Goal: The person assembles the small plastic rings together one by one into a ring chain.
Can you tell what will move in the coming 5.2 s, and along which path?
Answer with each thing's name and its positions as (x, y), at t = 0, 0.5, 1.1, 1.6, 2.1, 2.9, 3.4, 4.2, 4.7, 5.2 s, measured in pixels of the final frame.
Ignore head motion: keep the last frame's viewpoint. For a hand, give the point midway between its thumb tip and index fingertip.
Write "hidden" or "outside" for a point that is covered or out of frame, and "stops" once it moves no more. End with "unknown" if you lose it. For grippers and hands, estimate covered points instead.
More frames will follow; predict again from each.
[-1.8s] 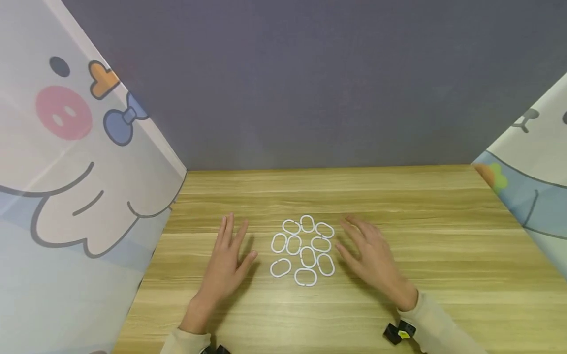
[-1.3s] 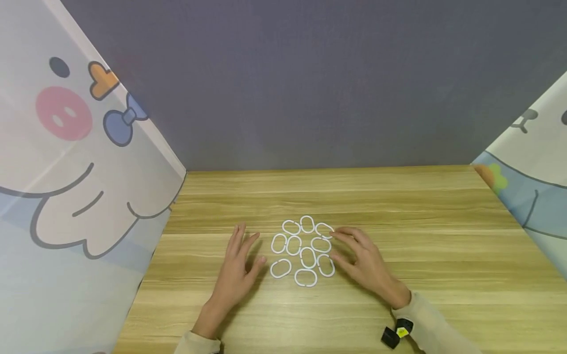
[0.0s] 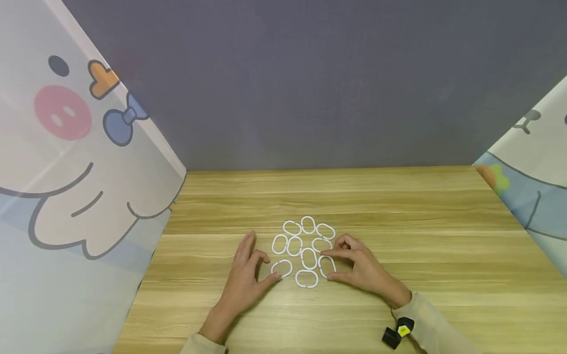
white plastic ring: (327, 265) (328, 266) (327, 269) (330, 266) (331, 259) (328, 258) (315, 257) (299, 259) (294, 265) (295, 265)
right hand: (325, 272) (326, 272) (326, 276) (329, 273) (332, 264) (332, 259) (318, 259) (301, 261) (296, 267) (295, 268)

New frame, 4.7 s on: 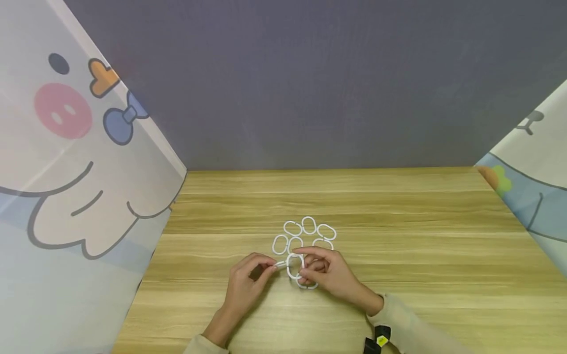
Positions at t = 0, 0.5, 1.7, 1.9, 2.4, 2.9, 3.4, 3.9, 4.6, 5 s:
white plastic ring: (283, 264) (285, 265) (285, 269) (283, 269) (279, 274) (273, 279) (269, 274) (266, 271) stops
left hand: (275, 273) (276, 276) (276, 274) (275, 272) (272, 281) (281, 283) (280, 280) (276, 276) stops
right hand: (297, 268) (296, 268) (304, 263) (305, 264) (302, 271) (300, 276) (299, 279) (304, 271) (310, 278) (310, 283)

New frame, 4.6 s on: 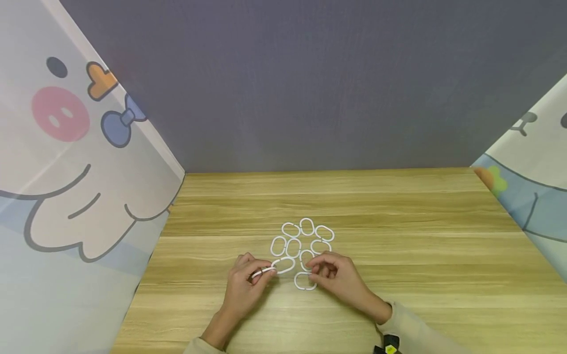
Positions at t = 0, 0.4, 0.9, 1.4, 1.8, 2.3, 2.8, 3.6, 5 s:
white plastic ring: (305, 281) (305, 281) (305, 281) (306, 282) (308, 281) (309, 264) (309, 261) (301, 263) (301, 263)
left hand: (273, 276) (273, 275) (273, 275) (273, 275) (273, 276) (273, 276) (275, 277) (277, 279) (282, 284)
right hand: (308, 279) (308, 284) (308, 289) (307, 289) (310, 283) (311, 267) (312, 265) (305, 268) (302, 266)

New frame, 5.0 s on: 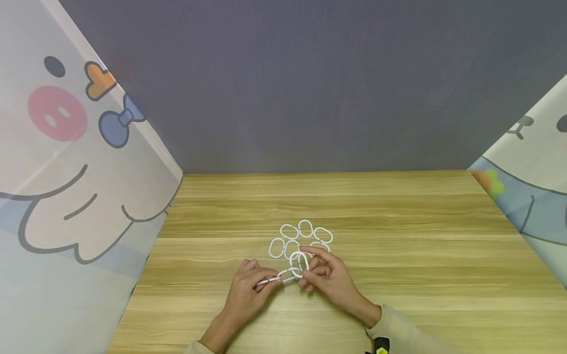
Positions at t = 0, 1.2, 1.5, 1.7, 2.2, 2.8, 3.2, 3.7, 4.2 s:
left hand: (281, 286) (280, 284) (278, 283) (277, 281) (270, 278) (263, 274) (262, 275) (270, 274) (283, 280)
right hand: (301, 268) (308, 269) (310, 266) (311, 266) (311, 269) (306, 274) (304, 277) stops

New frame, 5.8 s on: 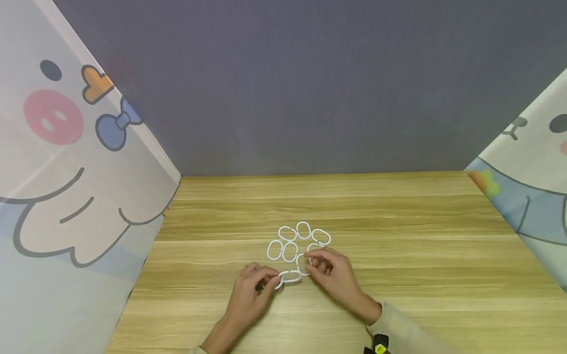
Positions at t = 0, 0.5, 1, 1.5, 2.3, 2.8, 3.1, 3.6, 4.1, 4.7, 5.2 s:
white plastic ring: (304, 264) (304, 264) (305, 265) (306, 266) (307, 267) (309, 261) (307, 267) (301, 275) (301, 275) (301, 270) (305, 267)
right hand: (305, 268) (303, 268) (301, 268) (302, 273) (305, 274) (307, 268) (305, 272) (297, 282) (297, 283) (299, 276) (303, 267)

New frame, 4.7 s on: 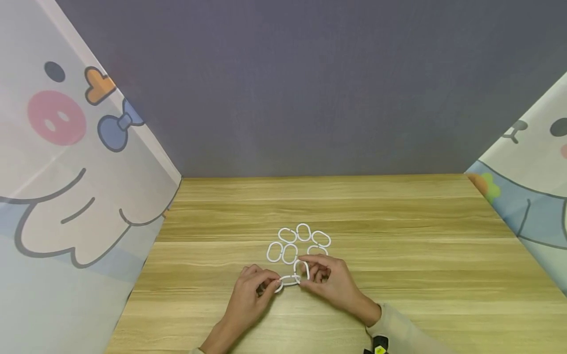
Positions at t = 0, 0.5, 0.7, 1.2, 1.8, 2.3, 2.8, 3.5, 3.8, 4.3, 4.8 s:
left hand: (280, 289) (279, 289) (279, 289) (278, 288) (274, 284) (276, 279) (283, 279) stops
right hand: (299, 278) (303, 269) (303, 271) (310, 269) (307, 277) (305, 281) (304, 281) (302, 278) (309, 270) (315, 263) (313, 267)

